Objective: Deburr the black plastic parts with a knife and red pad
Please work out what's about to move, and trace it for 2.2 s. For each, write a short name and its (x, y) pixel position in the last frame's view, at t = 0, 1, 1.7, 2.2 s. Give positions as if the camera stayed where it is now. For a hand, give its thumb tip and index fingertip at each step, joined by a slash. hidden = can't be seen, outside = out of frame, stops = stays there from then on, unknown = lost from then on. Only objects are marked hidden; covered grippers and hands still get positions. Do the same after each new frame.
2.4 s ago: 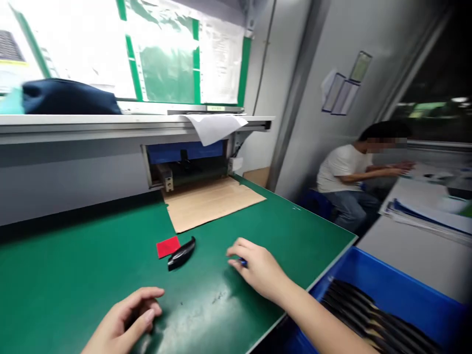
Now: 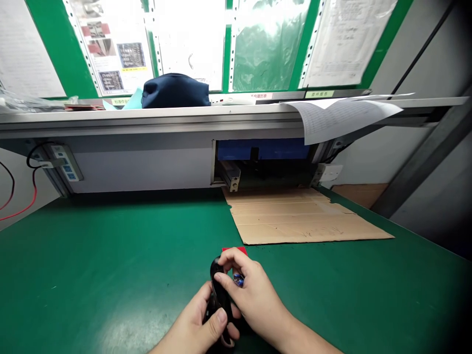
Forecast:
curved black plastic part: (221, 300) (200, 272) (193, 288) (194, 292)
blue utility knife: (239, 279) (238, 292) (250, 267) (253, 274)
left hand: (226, 312)/(232, 295) (207, 284)/(202, 260) (200, 302)/(192, 269) (201, 308)/(193, 276)
right hand: (219, 271)/(219, 266) (218, 289)/(214, 290) (225, 309)/(222, 279) (218, 314)/(233, 295)

